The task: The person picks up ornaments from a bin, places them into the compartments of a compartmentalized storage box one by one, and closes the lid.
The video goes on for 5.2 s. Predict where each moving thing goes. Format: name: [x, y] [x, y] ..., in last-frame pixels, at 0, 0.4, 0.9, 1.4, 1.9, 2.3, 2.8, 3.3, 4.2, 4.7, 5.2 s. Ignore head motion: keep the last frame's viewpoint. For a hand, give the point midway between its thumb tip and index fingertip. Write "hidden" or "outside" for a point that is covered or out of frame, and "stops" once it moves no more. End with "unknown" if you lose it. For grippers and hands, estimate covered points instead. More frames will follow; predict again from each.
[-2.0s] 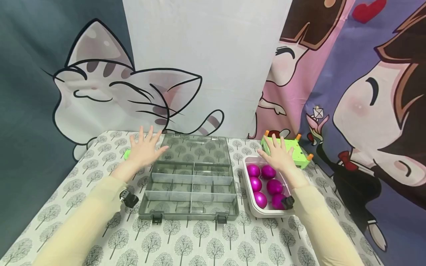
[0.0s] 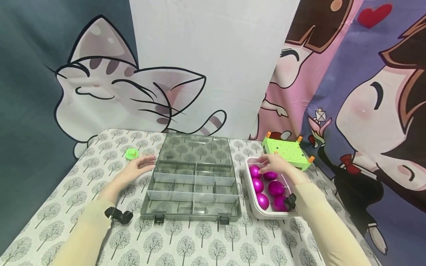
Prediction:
magenta ball ornament: [255, 171] [255, 171] [255, 171] [255, 171] [255, 172] [254, 172] [254, 172] [254, 169] [254, 156] [237, 146] [209, 143]
right hand: [258, 168] [256, 169] [255, 170] [254, 171] [252, 174] [251, 175] [250, 175] [249, 171] [251, 155] [234, 146] [205, 142]

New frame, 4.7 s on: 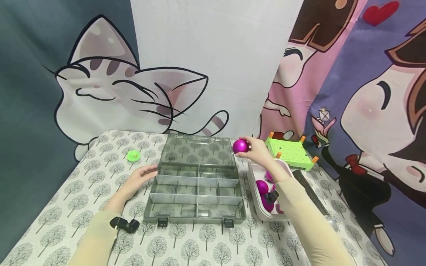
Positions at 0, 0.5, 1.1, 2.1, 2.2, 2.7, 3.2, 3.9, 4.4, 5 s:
magenta ball ornament: [240, 147] [212, 144] [188, 154] [180, 165] [180, 165] [180, 166] [179, 171] stops
right hand: [237, 147] [208, 143] [183, 153] [175, 165] [175, 165] [175, 166] [175, 167] [189, 152] [234, 144] [265, 155]

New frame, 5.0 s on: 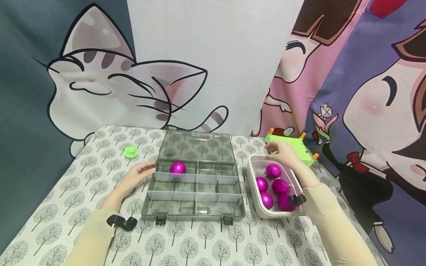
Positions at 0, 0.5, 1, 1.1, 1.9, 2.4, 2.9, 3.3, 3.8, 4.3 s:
magenta ball ornament: [273, 171] [273, 171] [273, 171] [273, 171] [273, 171] [273, 172] [273, 173] [273, 174] [273, 170] [271, 158]
right hand: [265, 153] [274, 159] [273, 163] [273, 165] [270, 171] [270, 175] [270, 177] [270, 178] [270, 173] [268, 159]

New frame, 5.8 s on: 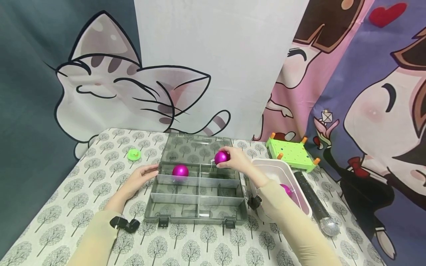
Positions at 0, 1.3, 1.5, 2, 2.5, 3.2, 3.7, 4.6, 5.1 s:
magenta ball ornament: [222, 158] [218, 169] [218, 170] [214, 175] stops
right hand: [217, 159] [213, 170] [214, 170] [221, 161] [245, 149] [263, 167] [263, 179] [260, 192] [260, 193]

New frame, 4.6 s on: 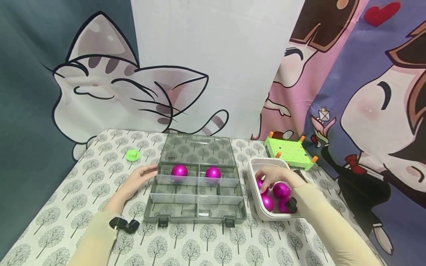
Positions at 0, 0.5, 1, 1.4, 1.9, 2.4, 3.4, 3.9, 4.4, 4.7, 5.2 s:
magenta ball ornament: [262, 186] [262, 186] [262, 186] [264, 179] [261, 167] [247, 153] [193, 148] [172, 168] [168, 181] [168, 183] [167, 184]
right hand: [259, 191] [259, 192] [259, 191] [260, 182] [258, 167] [243, 153] [188, 148] [166, 169] [162, 182] [161, 185] [160, 186]

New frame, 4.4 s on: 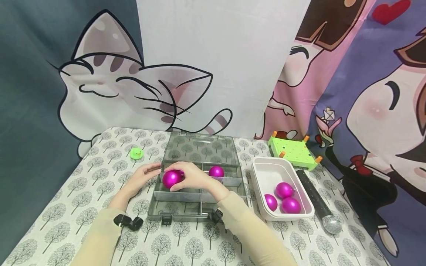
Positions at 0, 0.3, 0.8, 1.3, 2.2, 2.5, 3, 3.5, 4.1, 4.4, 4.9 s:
right hand: [166, 181] [165, 183] [164, 185] [164, 186] [179, 167] [208, 156] [250, 156] [271, 172] [280, 185] [281, 189] [280, 194]

